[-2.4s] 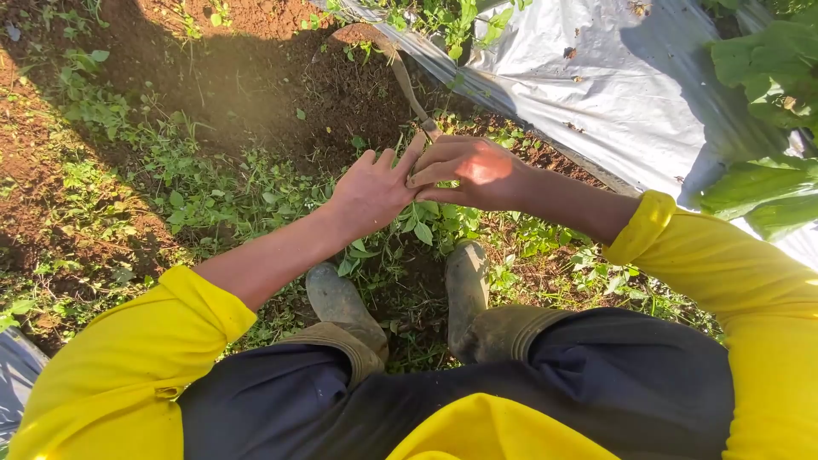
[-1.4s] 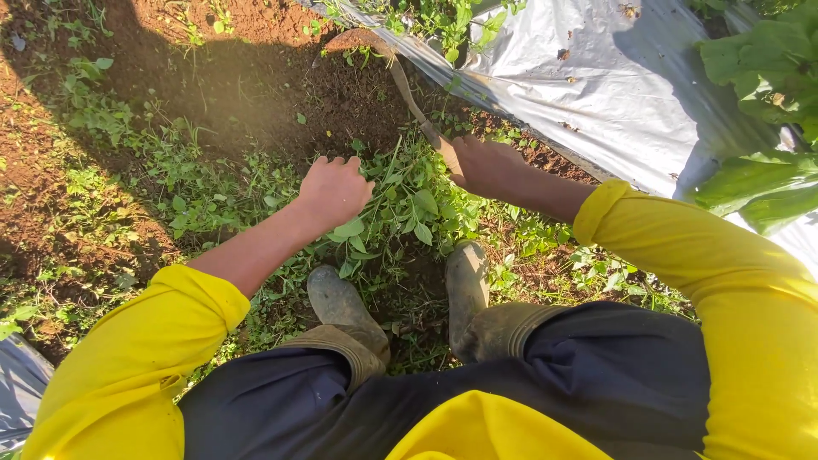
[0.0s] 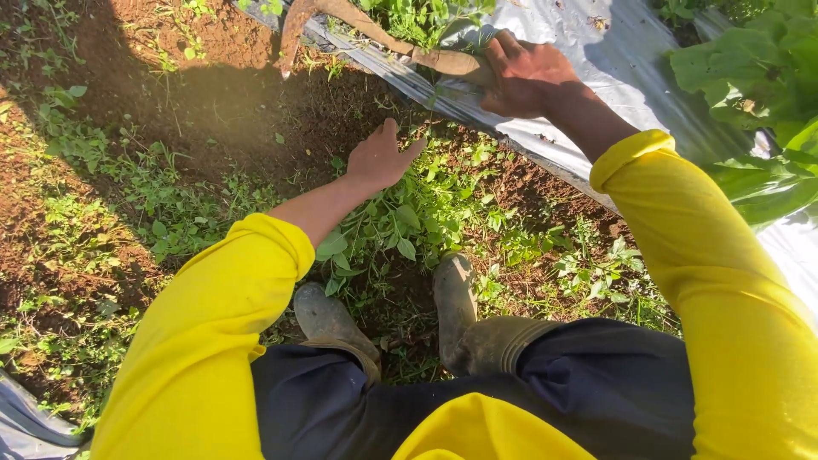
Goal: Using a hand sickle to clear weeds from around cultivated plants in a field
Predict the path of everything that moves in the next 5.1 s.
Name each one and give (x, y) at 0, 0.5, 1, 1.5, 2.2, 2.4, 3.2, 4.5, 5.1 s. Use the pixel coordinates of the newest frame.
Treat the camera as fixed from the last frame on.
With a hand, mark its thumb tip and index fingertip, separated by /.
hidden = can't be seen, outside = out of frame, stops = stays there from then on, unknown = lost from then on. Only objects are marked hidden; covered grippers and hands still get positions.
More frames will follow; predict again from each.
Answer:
curved hand sickle: (378, 33) (384, 32) (390, 38) (369, 89) (475, 158) (481, 150) (477, 182) (476, 187) (467, 179)
clump of leafy green weeds: (381, 220) (381, 220) (381, 220) (381, 220) (381, 220) (381, 220) (382, 234) (380, 242) (375, 244)
left hand: (425, 139)/(391, 116) (414, 118)/(411, 136) (376, 185)/(386, 189) (383, 211)/(398, 182) (409, 193)/(425, 175) (406, 193)/(419, 179) (406, 196)/(414, 182) (399, 213)/(408, 203) (393, 215)/(402, 205)
right hand: (474, 105)/(492, 49) (477, 83)/(491, 54) (476, 87)/(487, 52) (449, 139)/(448, 125) (520, 224)/(526, 203) (522, 218)/(522, 196) (509, 251)/(513, 232) (510, 233)/(513, 251) (493, 243)/(501, 224)

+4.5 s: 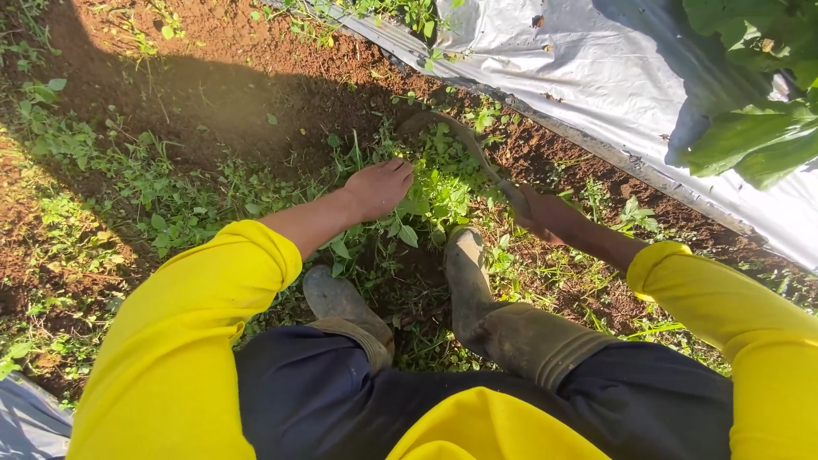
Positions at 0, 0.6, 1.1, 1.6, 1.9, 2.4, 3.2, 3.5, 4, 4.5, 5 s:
curved hand sickle: (478, 153) (468, 145) (455, 166) (473, 175) (454, 119) (464, 165) (441, 122) (452, 171) (469, 97) (466, 144) (491, 175)
clump of leafy green weeds: (383, 217) (378, 219) (376, 222) (374, 224) (372, 224) (355, 206) (353, 206) (352, 203) (353, 205) (360, 195) (366, 197)
left hand: (401, 187)/(408, 176) (394, 190)/(402, 178) (389, 196)/(397, 188) (391, 200)/(394, 187) (386, 201)/(395, 184) (386, 201)/(388, 173) (394, 215)/(401, 190) (394, 214)/(403, 186) (401, 218)/(411, 188) (413, 208)/(432, 177) (418, 212)/(433, 175)
right hand: (516, 198)/(520, 217) (499, 210)/(506, 190) (497, 219)/(498, 195) (512, 228)/(515, 217) (487, 197)/(494, 171) (499, 215)/(502, 194) (481, 188)/(486, 168) (499, 219)/(495, 195) (483, 177)/(493, 149) (511, 164)/(511, 194) (530, 217)/(530, 212)

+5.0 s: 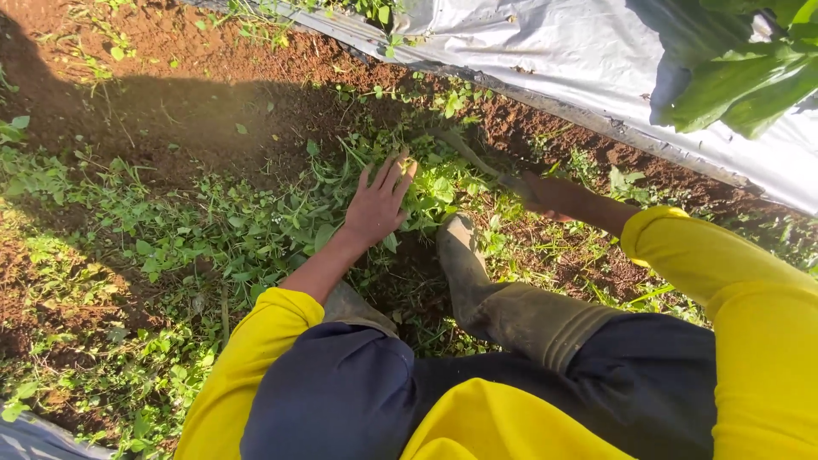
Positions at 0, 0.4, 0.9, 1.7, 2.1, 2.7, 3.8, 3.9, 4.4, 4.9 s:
curved hand sickle: (476, 160) (468, 120) (467, 110) (436, 122) (423, 110) (493, 148) (497, 167) (496, 159) (504, 160) (490, 171)
left hand: (405, 206)/(416, 166) (405, 219)/(409, 186) (402, 220)/(404, 196) (432, 195)/(453, 179) (443, 187)/(452, 175) (431, 195)/(431, 197) (412, 201)/(423, 198) (412, 203)/(421, 197) (404, 200)/(416, 189) (398, 194)/(401, 186)
right hand: (520, 198)/(520, 192) (504, 190)/(506, 167) (489, 183)/(493, 156) (490, 173)/(490, 152) (499, 126)/(480, 102) (535, 198)/(532, 183) (552, 213)/(551, 203) (549, 202)/(546, 186) (549, 204)/(547, 189) (542, 212)/(534, 197)

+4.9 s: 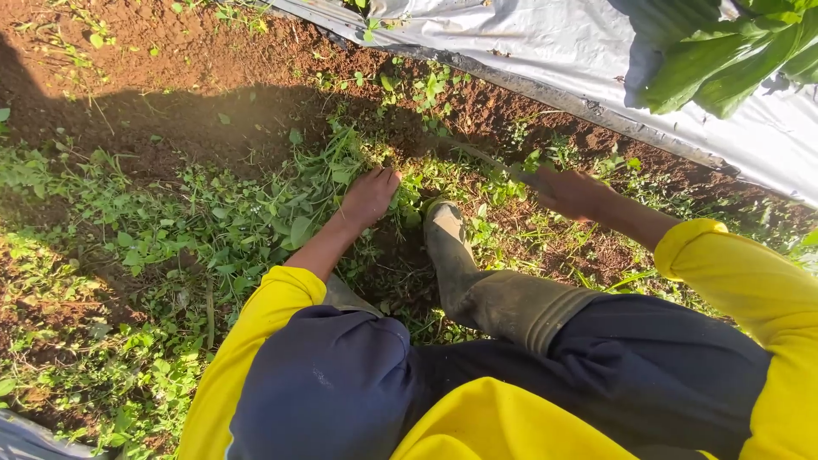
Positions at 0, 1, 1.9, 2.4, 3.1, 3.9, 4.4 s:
curved hand sickle: (482, 156) (462, 150) (413, 119) (453, 151) (426, 124) (443, 148) (437, 152)
clump of leafy green weeds: (325, 183) (318, 189) (331, 205) (336, 208) (337, 201) (341, 201) (344, 207)
left hand: (392, 184)/(395, 176) (374, 185)/(378, 168) (369, 195)/(370, 180) (373, 209)/(382, 191) (374, 180)/(382, 151) (367, 183)/(366, 150) (369, 190)/(373, 158)
right hand: (534, 193)/(526, 180) (509, 195)/(504, 178) (458, 165)/(458, 149) (503, 191)/(500, 179) (470, 167)/(467, 157) (484, 191)/(486, 179) (478, 196)/(477, 183)

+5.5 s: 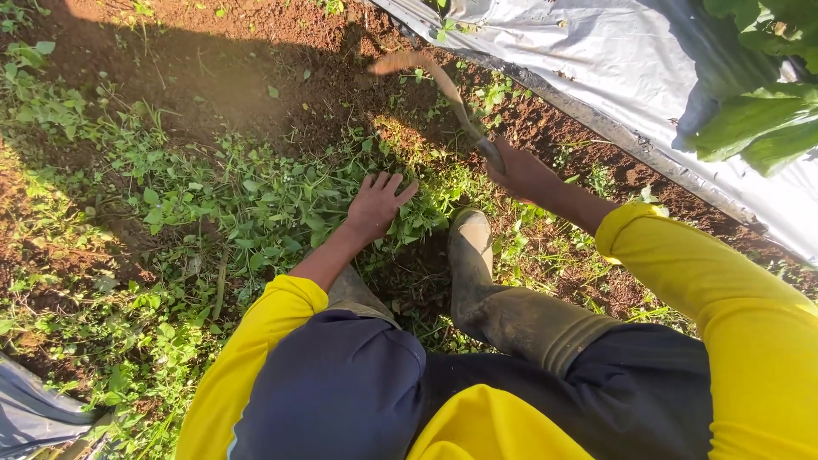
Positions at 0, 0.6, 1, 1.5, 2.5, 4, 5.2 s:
curved hand sickle: (458, 107) (436, 87) (442, 142) (387, 150) (135, 102) (261, 124) (237, 40)
clump of leafy green weeds: (381, 207) (377, 204) (389, 216) (379, 206) (364, 200) stops
left hand: (391, 208)/(418, 181) (365, 221)/(358, 170) (362, 223)/(372, 203) (322, 199)/(310, 178) (279, 250)/(264, 239) (293, 228)/(274, 207) (342, 262)/(289, 218)
right hand: (484, 174)/(489, 159) (462, 163)/(466, 133) (485, 185)/(483, 171) (433, 181)/(430, 167) (216, 128)/(213, 113) (335, 155)/(334, 134) (308, 120)/(305, 91)

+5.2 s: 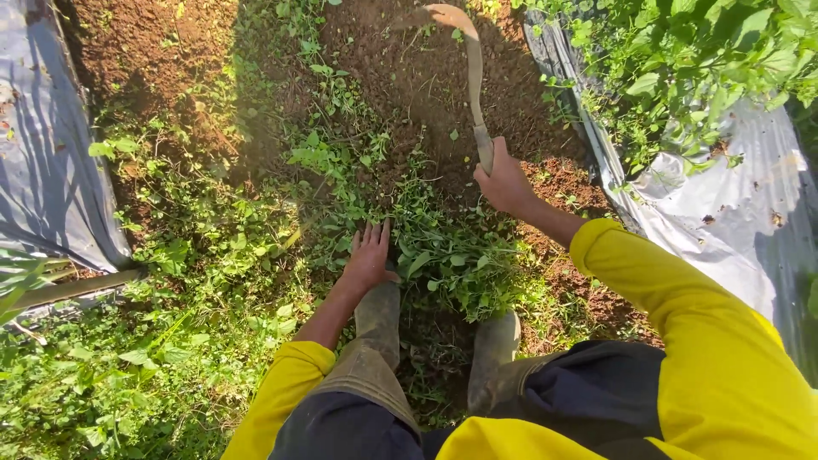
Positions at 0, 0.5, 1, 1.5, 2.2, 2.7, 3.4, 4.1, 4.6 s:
curved hand sickle: (476, 89) (461, 175) (463, 197) (473, 138) (463, 140) (467, 200) (469, 194) (462, 210) (458, 144)
left hand: (401, 281)/(389, 220) (400, 276)/(389, 222) (402, 273)/(387, 222) (396, 257)/(371, 211) stops
right hand: (477, 170)/(486, 149) (496, 236)/(499, 209) (490, 253)/(491, 228) (498, 209)/(503, 188) (491, 210)/(498, 190) (496, 256)/(498, 237) (501, 252)/(500, 233) (491, 248)/(487, 222) (489, 213)/(494, 193)

